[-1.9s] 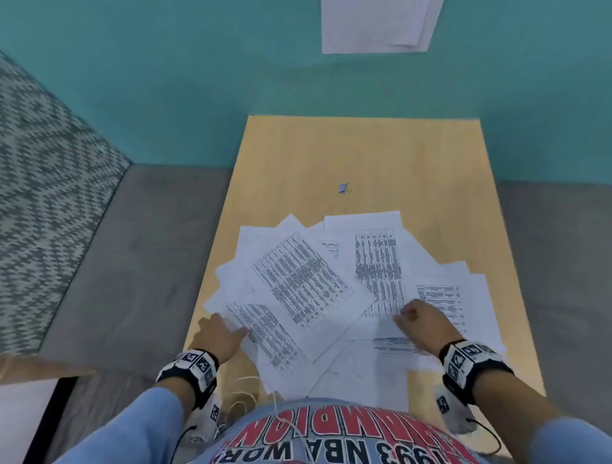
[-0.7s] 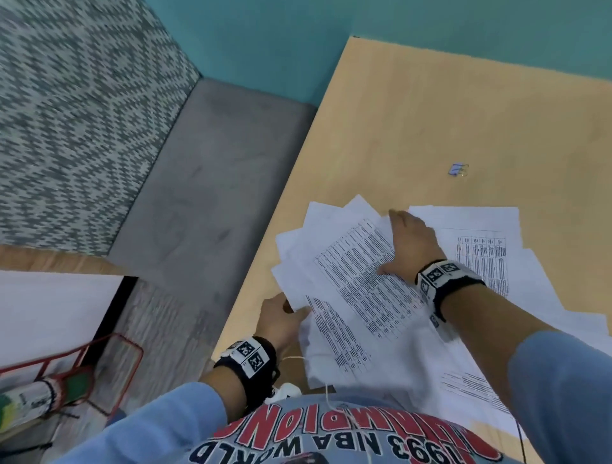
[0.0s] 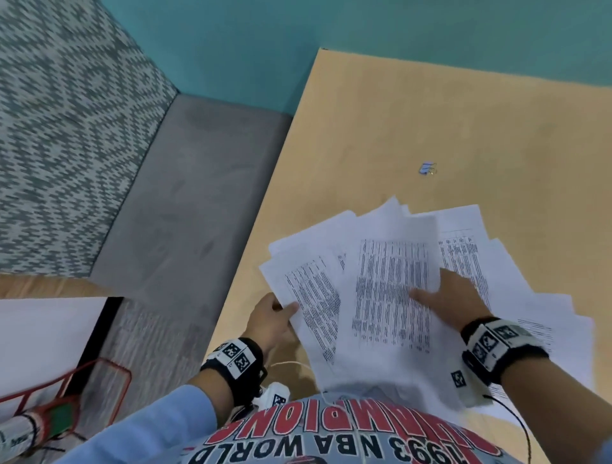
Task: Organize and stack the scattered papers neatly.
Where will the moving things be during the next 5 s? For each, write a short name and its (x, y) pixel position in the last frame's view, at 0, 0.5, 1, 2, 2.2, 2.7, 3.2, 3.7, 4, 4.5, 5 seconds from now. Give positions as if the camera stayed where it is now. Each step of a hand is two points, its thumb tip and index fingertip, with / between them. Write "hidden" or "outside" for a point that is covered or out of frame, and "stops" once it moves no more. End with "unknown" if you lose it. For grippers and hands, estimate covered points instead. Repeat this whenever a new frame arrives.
stack of printed white papers: (373, 295) (347, 310) (323, 311) (356, 318) (360, 318) (354, 319) (356, 318) (394, 284) (418, 303) (463, 291) (456, 287)
left hand: (295, 300)/(290, 306) (326, 307)/(318, 291) (295, 292)/(288, 291) (330, 300)/(323, 296) (336, 301)/(328, 296) (326, 296)/(320, 292) (334, 302)/(323, 287) (344, 289)/(341, 262) (368, 308)/(372, 294) (383, 291)/(392, 288) (395, 293)/(397, 271)
right hand: (408, 290)/(425, 282) (372, 314)/(391, 283) (436, 292)/(496, 268) (416, 305)/(469, 272) (413, 305)/(448, 286) (404, 304)/(420, 297) (409, 296)/(409, 296) (456, 315)/(460, 300) (476, 343)/(481, 327) (529, 327)/(532, 332) (530, 326)/(537, 317)

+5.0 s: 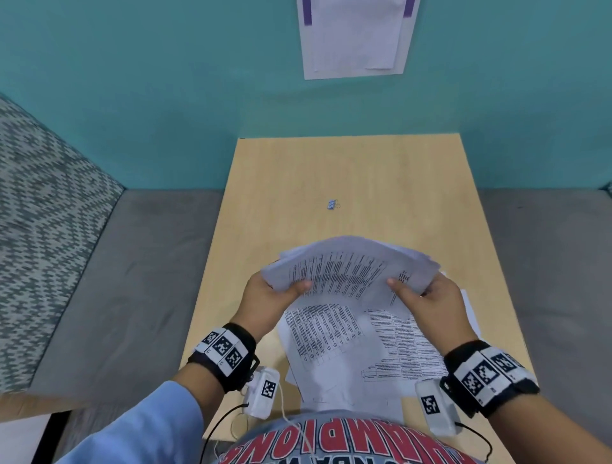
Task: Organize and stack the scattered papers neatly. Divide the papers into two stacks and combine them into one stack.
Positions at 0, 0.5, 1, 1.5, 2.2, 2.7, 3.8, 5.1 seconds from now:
stack of printed white papers: (349, 272) (355, 272) (345, 283) (339, 268) (335, 266) (331, 271) (353, 253) (239, 290)
left hand: (305, 285)/(302, 268) (301, 264)/(310, 264) (262, 277)/(260, 270) (286, 292)/(287, 281) (273, 277)/(273, 267) (274, 277)/(266, 273) (314, 265)/(316, 251) (223, 290)/(218, 291)
right hand: (393, 280)/(396, 273) (397, 271)/(414, 218) (404, 270)/(402, 269) (389, 292)/(390, 292) (394, 274)/(398, 270) (391, 281)/(392, 276) (391, 270)/(390, 253) (331, 314)/(354, 305)

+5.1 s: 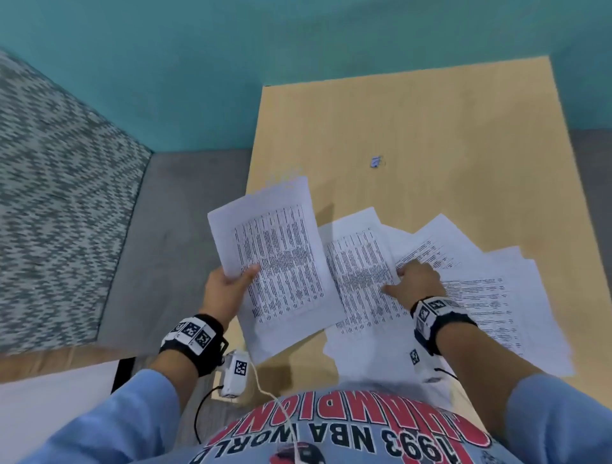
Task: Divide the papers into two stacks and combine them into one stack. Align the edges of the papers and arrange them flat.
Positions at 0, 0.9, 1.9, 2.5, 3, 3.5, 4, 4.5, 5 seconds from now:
stack of printed white papers: (275, 265) (327, 282) (289, 295) (285, 295) (277, 298) (275, 297) (273, 297) (297, 284) (401, 268)
bundle of printed white sheets: (421, 292) (499, 361) (530, 336) (421, 326) (395, 325) (396, 326) (455, 303) (453, 291) (459, 303)
left hand: (259, 266)/(254, 266) (309, 275)/(305, 270) (269, 294)/(263, 289) (265, 294)/(261, 287) (257, 295)/(253, 295) (254, 295)/(250, 296) (252, 294)/(247, 292) (292, 273)/(289, 271) (362, 287)/(362, 245)
right hand: (377, 289)/(403, 278) (494, 361)/(550, 388) (544, 290)/(545, 283) (441, 325)/(449, 317) (420, 313)/(425, 306) (433, 317)/(439, 313) (475, 301)/(484, 289) (484, 266)/(477, 238) (454, 260)/(453, 230)

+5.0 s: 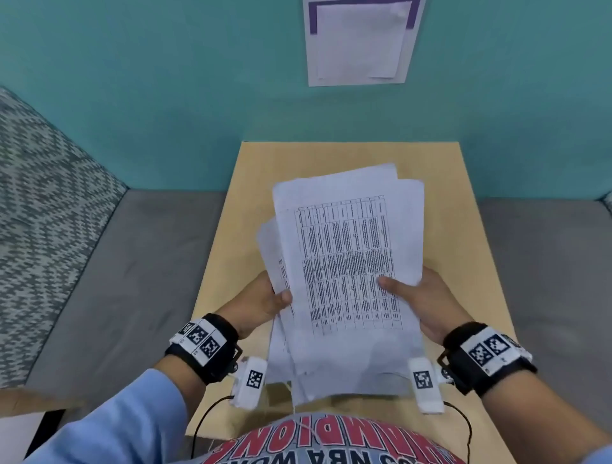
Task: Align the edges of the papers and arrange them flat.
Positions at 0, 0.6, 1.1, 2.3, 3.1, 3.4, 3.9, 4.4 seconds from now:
stack of printed white papers: (339, 282) (356, 249) (351, 249) (355, 268) (349, 276) (350, 263) (350, 271) (349, 262)
left hand: (305, 288)/(311, 264) (306, 266)/(303, 255) (297, 262)/(296, 259) (299, 259)/(294, 253) (297, 265)/(289, 252) (297, 256)/(290, 243) (301, 258)/(295, 243) (306, 264)/(302, 250)
right hand: (379, 277)/(380, 257) (394, 269)/(392, 273) (394, 265)/(401, 281) (394, 269)/(391, 264) (392, 276)/(394, 263) (394, 270)/(399, 257) (390, 266)/(393, 261) (389, 268)/(391, 262)

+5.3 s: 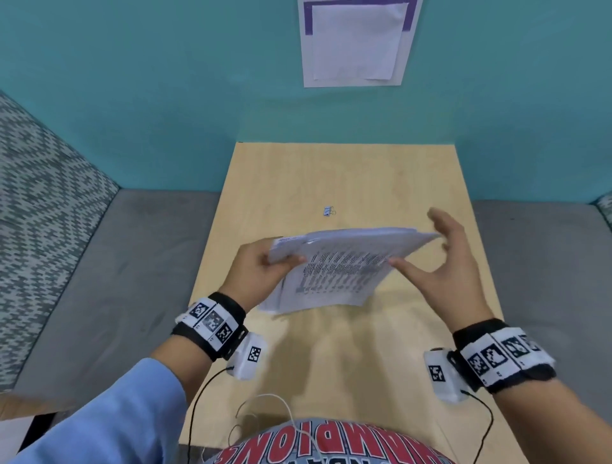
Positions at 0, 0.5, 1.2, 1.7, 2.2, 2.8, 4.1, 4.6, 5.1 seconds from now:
stack of printed white papers: (339, 268) (347, 292) (342, 281) (340, 275) (324, 283) (354, 287) (378, 273) (356, 268) (356, 259)
left hand: (300, 256)/(300, 252) (271, 301)/(269, 282) (282, 281)/(290, 279) (272, 277)/(275, 274) (395, 340)/(409, 282) (304, 279)/(306, 260) (338, 264)/(331, 269) (329, 252)/(317, 241) (331, 241)/(332, 236)
right hand: (392, 260)/(425, 216) (398, 274)/(398, 270) (397, 290)/(395, 286) (399, 286)/(401, 285) (392, 298)/(389, 292) (395, 292)/(404, 298) (417, 273)/(413, 257) (387, 263)/(391, 253) (383, 249)/(372, 236)

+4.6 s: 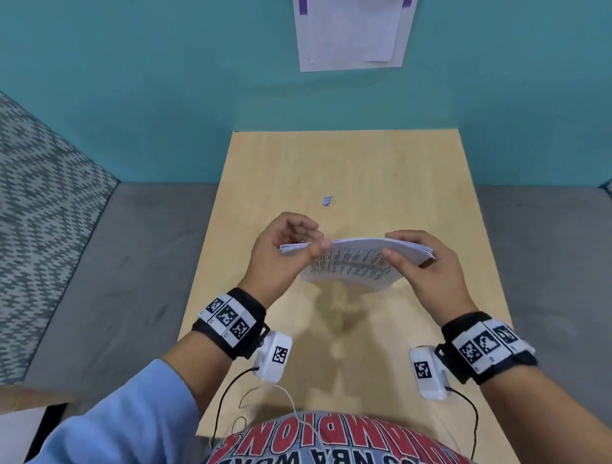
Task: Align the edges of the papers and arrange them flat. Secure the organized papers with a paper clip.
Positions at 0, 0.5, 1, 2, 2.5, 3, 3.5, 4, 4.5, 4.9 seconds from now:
stack of printed white papers: (354, 259) (354, 250) (360, 256) (351, 251) (352, 251) (354, 250) (352, 237) (341, 235) (313, 275) (277, 284)
left hand: (326, 243)/(314, 232) (328, 232)/(329, 227) (368, 226)/(359, 228) (296, 212)/(296, 218) (296, 211)/(297, 217) (328, 236)/(330, 231) (326, 219)/(326, 208) (328, 231)/(325, 228) (295, 237)/(294, 239) (260, 258)/(251, 271)
right hand: (386, 253)/(390, 242) (382, 239)/(370, 225) (385, 233)/(372, 229) (414, 224)/(399, 222) (392, 251)/(396, 222) (379, 248)/(377, 242) (381, 223)/(384, 227) (361, 243)/(369, 257) (335, 241)/(332, 239) (331, 195)/(341, 201)

